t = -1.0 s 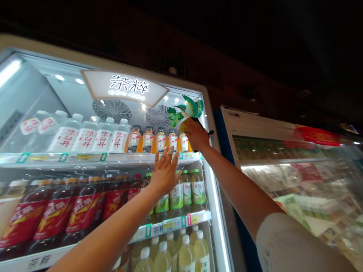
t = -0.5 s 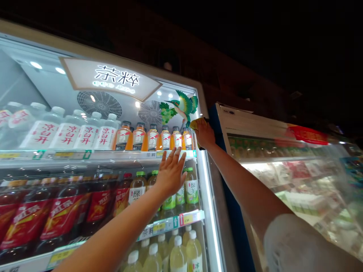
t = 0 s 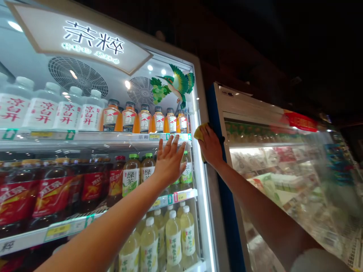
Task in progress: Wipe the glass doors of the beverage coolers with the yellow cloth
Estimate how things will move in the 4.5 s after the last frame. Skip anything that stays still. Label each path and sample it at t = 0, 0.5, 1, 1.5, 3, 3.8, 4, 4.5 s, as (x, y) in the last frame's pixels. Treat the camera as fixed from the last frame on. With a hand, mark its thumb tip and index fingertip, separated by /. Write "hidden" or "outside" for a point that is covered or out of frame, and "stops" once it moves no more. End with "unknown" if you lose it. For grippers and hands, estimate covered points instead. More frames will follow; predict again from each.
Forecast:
yellow and black cleaning cloth: (203, 135) (193, 132) (183, 134) (174, 138) (111, 135) (58, 117) (62, 130) (19, 133)
left hand: (185, 164)/(186, 144) (177, 155)/(175, 136) (158, 156)/(156, 136) (141, 163)/(140, 141) (54, 173)/(52, 139) outside outside outside
right hand: (200, 140)/(201, 128) (191, 139)/(189, 128) (180, 140)/(176, 131) (171, 147)/(165, 138) (108, 144)/(99, 134) (51, 127)/(41, 112) (58, 143)/(43, 131) (4, 145)/outside

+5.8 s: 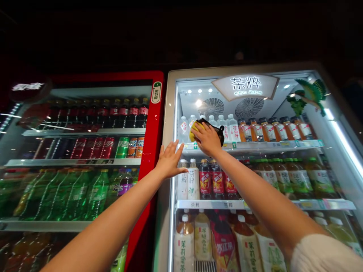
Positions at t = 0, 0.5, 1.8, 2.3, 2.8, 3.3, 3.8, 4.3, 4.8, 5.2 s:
yellow and black cleaning cloth: (200, 131) (190, 137) (169, 140) (170, 147) (184, 147) (197, 140) (210, 138) (227, 133) (245, 131) (245, 134)
left hand: (187, 170)/(184, 144) (181, 171)/(181, 146) (167, 186)/(175, 170) (164, 184)/(169, 169) (174, 156)/(175, 140) (180, 156)/(183, 142) (189, 162)/(191, 148) (200, 161)/(204, 148) (213, 159)/(218, 148) (221, 159)/(226, 148)
right hand: (198, 139)/(192, 131) (192, 145)/(183, 138) (168, 145)/(162, 143) (171, 150)/(166, 150) (187, 154)/(180, 151) (200, 148)/(192, 144) (212, 148)/(204, 140) (228, 142)/(222, 133) (247, 141)/(239, 131) (249, 146)/(239, 135)

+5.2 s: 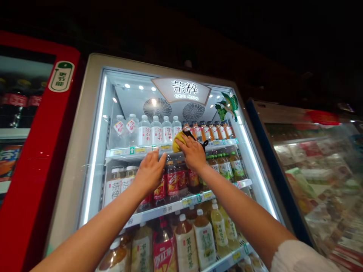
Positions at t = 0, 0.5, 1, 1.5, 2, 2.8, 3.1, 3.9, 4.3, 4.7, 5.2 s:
yellow and black cleaning cloth: (183, 141) (193, 140) (200, 136) (212, 135) (222, 138) (223, 141) (218, 143) (230, 142) (239, 145) (243, 139) (250, 144)
left hand: (157, 169)/(164, 155) (169, 169)/(175, 157) (176, 167)/(184, 156) (187, 163)/(193, 153) (202, 162)/(205, 153) (236, 155)/(234, 141) (229, 153)/(227, 139) (240, 153)/(238, 141) (246, 156)/(248, 143) (251, 148)/(251, 137) (256, 152)/(259, 141)
right hand: (186, 151)/(177, 141) (194, 150)/(187, 140) (203, 146)/(195, 136) (214, 145)/(207, 135) (220, 145)/(216, 134) (247, 152)/(241, 148) (254, 156)/(248, 152) (263, 155)/(256, 153) (266, 158)/(258, 156) (269, 155)/(262, 155) (276, 151)/(269, 153)

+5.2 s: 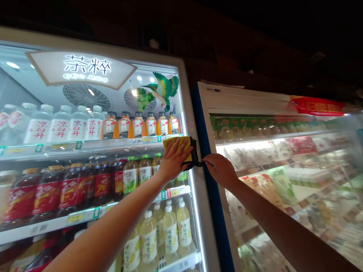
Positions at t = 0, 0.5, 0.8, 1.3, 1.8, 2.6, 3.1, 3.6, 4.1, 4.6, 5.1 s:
yellow and black cleaning cloth: (180, 149) (184, 141) (187, 143) (152, 148) (138, 158) (94, 167) (56, 176) (15, 184) outside outside outside
left hand: (188, 160)/(192, 145) (195, 151)/(197, 136) (198, 154)/(199, 138) (165, 157)/(165, 140) (151, 167)/(151, 148) (110, 176)/(106, 156) (78, 184)/(75, 162) (41, 193)/(41, 168) (17, 205)/(14, 178) outside outside
right hand: (207, 161)/(201, 162) (211, 155)/(205, 156) (214, 156)/(205, 153) (206, 160)/(197, 155) (188, 164)/(179, 158) (161, 177)/(154, 171) (130, 184)/(123, 179) (107, 189)/(101, 184) (69, 200)/(61, 194) (40, 218)/(38, 213) (14, 230)/(9, 228)

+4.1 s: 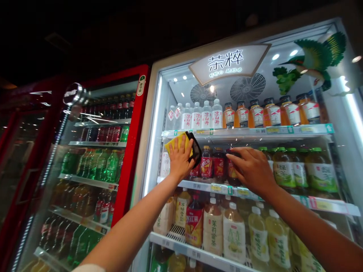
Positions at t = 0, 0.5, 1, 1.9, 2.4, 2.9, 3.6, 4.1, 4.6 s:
yellow and black cleaning cloth: (183, 148) (174, 152) (166, 156) (148, 154) (148, 131) (143, 175) (152, 153) (157, 154) (175, 153)
left hand: (196, 157)/(194, 140) (185, 158)/(182, 141) (177, 160)/(174, 145) (156, 157)/(157, 145) (155, 134)/(155, 123) (149, 181)/(152, 166) (160, 161)/(160, 146) (167, 163)/(166, 147) (185, 163)/(187, 145)
right hand: (234, 162)/(227, 157) (221, 169)/(216, 165) (209, 172)/(204, 170) (176, 168)/(170, 164) (166, 159)/(162, 155) (165, 176)/(160, 172) (176, 181)/(171, 175) (189, 179)/(183, 171) (208, 181)/(200, 172)

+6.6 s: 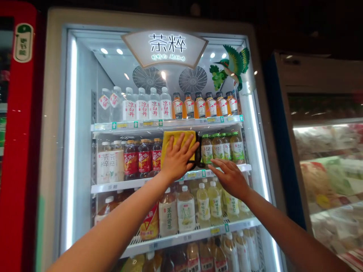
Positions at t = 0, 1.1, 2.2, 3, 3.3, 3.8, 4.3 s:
yellow and black cleaning cloth: (180, 150) (222, 153) (252, 151) (263, 156) (251, 151) (231, 156) (219, 157)
left hand: (191, 164)/(198, 144) (229, 168)/(238, 150) (262, 166)/(273, 150) (275, 171)/(284, 153) (266, 166)/(269, 147) (246, 169)/(244, 149) (233, 171)/(230, 150)
right hand: (221, 171)/(209, 168) (261, 170)/(250, 169) (291, 156)/(278, 154) (310, 166)/(294, 155) (296, 167)/(282, 155) (281, 178)/(272, 162) (270, 178)/(261, 163)

